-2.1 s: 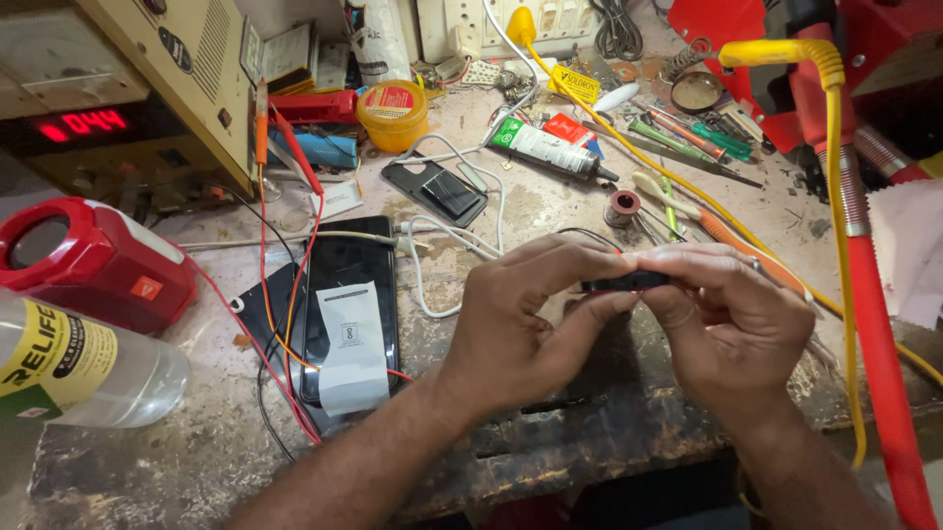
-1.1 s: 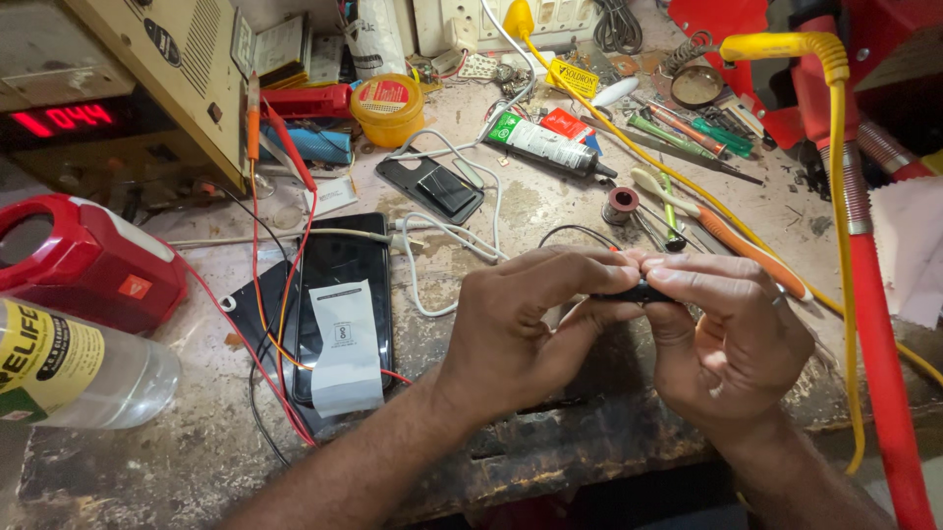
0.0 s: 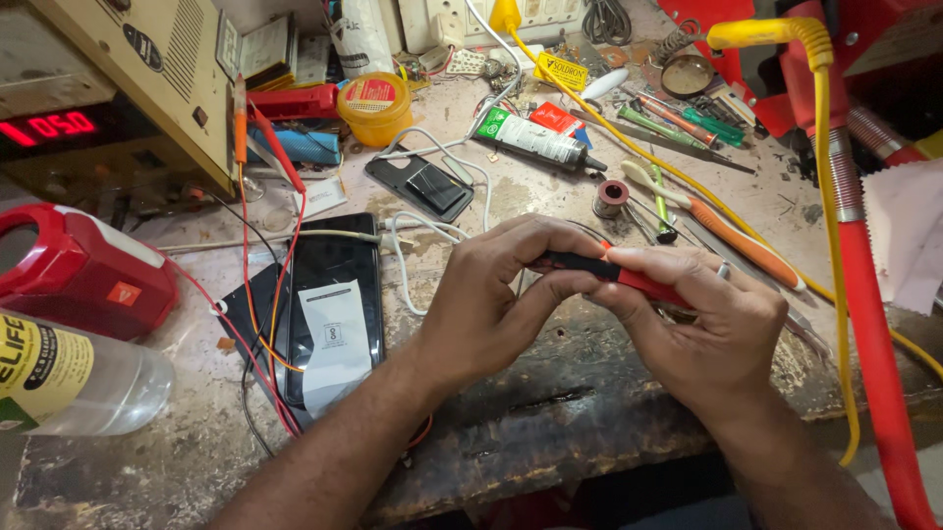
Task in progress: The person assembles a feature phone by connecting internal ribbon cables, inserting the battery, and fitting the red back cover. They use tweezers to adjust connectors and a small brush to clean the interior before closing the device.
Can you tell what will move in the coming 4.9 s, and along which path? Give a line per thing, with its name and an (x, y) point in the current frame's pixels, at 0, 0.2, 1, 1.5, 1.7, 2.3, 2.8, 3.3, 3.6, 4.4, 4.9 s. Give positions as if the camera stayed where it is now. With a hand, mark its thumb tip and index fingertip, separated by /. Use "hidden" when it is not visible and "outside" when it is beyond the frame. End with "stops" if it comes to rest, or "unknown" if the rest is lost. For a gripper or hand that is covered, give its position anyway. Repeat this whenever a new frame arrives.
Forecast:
red and black feature phone: (613, 275) (615, 260) (602, 232) (594, 229) (598, 233) (603, 237) (608, 237) (567, 235) (587, 250) (609, 288) (611, 286)
left hand: (591, 281)/(594, 253) (585, 278)/(591, 230) (590, 282)/(601, 244) (575, 269)/(590, 242) (579, 272)/(595, 244) (578, 266)/(597, 247) (588, 281)/(596, 242) (585, 290)/(526, 157) (584, 276)/(542, 200) (607, 313)/(610, 268) (613, 307)/(611, 271)
right hand: (599, 285)/(621, 250) (606, 284)/(630, 267) (620, 278)/(622, 204) (623, 285)/(613, 205) (628, 275)/(612, 210) (633, 285)/(625, 218) (634, 271)/(622, 219) (603, 306)/(603, 232) (609, 299)/(625, 249) (627, 305)/(641, 264) (633, 298)/(643, 259)

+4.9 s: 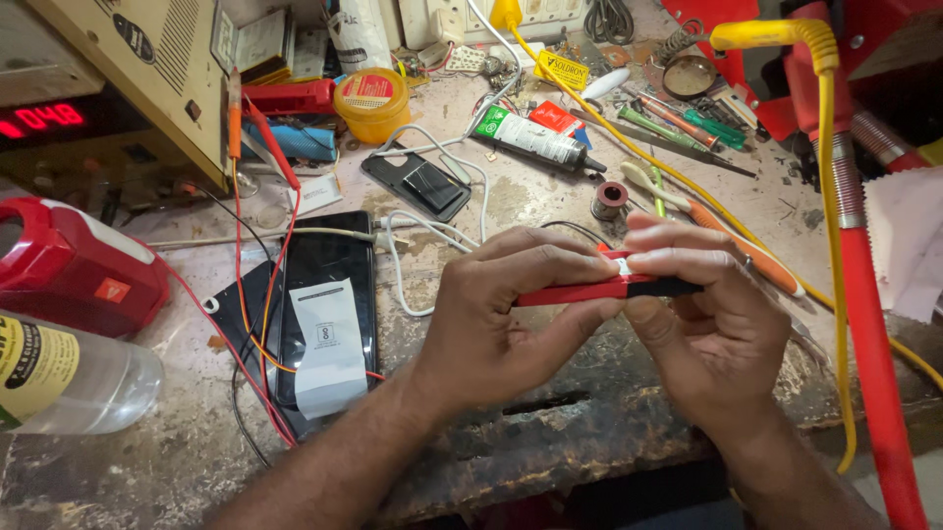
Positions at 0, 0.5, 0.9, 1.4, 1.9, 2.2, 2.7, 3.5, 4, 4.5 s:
red and black feature phone: (607, 291) (603, 286) (611, 257) (596, 271) (577, 286) (583, 269) (546, 306) (562, 364) (551, 365) (551, 365)
green precision screwdriver: (659, 199) (659, 199) (659, 199) (659, 199) (659, 199) (659, 199) (659, 199) (668, 208) (653, 189) (662, 174)
left hand: (609, 313)/(608, 276) (606, 306)/(591, 273) (586, 271)/(570, 196) (579, 276)/(587, 246) (577, 304)/(583, 267) (590, 297)/(569, 221) (554, 275)/(554, 230) (554, 356)/(563, 327) (381, 161)/(380, 153) (432, 255)/(435, 253)
right hand: (630, 304)/(640, 264) (602, 303)/(617, 265) (603, 294)/(625, 266) (652, 258)/(646, 220) (600, 297)/(596, 262) (627, 267)/(615, 248) (701, 210)/(704, 189) (669, 207)/(674, 179) (671, 213)/(676, 178) (691, 174)/(688, 147)

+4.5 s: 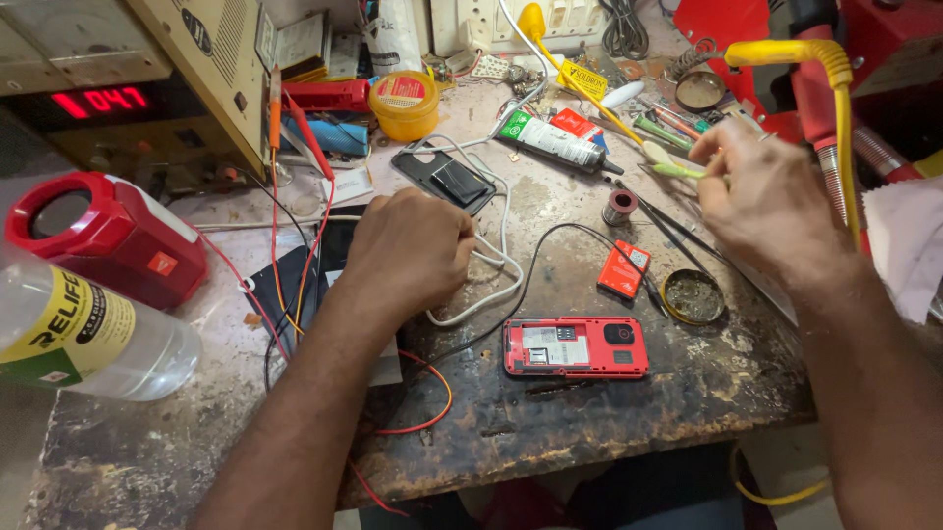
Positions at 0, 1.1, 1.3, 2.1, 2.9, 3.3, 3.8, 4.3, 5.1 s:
red and black feature phone: (575, 347) (575, 347) (575, 347) (575, 347) (575, 347) (575, 347) (575, 347) (585, 338) (611, 312)
green precision screwdriver: (682, 172) (488, 181) (489, 180) (535, 159) (496, 219) (492, 221) (526, 199) (642, 289) (680, 275)
left hand: (465, 241)/(466, 241) (459, 229)/(452, 234) (460, 225)/(452, 237) (464, 229)/(463, 226) (470, 249)/(451, 253) (432, 243)/(426, 246) (513, 296)/(485, 282) (586, 379)/(573, 301) (607, 308)/(612, 284)
right hand: (706, 175)/(704, 150) (486, 213)/(510, 143) (485, 211)/(506, 143) (525, 199)/(558, 110) (485, 241)/(503, 233) (480, 243)/(493, 230) (516, 216)/(530, 209) (624, 307)/(614, 300) (651, 284)/(651, 270)

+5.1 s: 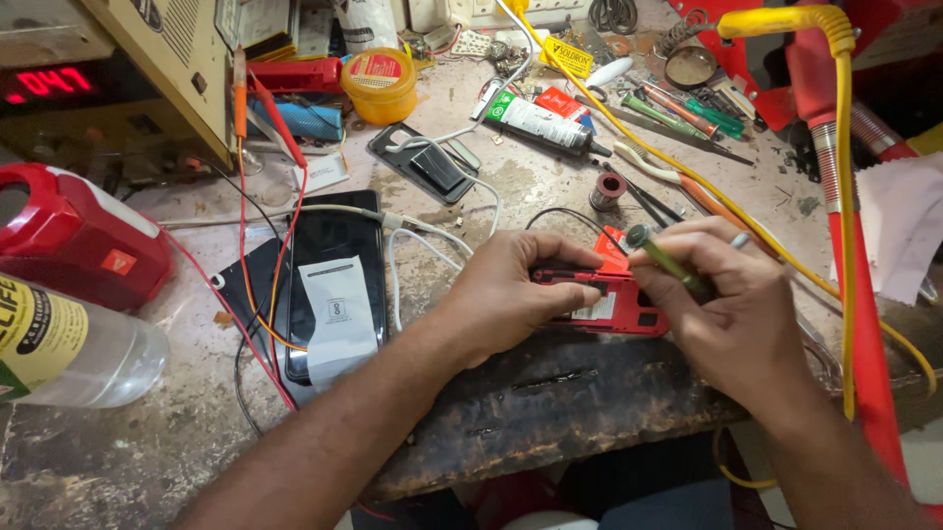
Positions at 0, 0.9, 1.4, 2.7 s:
green precision screwdriver: (672, 266) (615, 263) (641, 238) (657, 234)
left hand: (595, 300)/(600, 273) (587, 295)/(591, 252) (584, 292)/(581, 265) (584, 288)/(580, 265)
right hand: (641, 273)/(640, 258) (590, 271)/(587, 260) (633, 252)/(628, 224) (631, 254)/(717, 217)

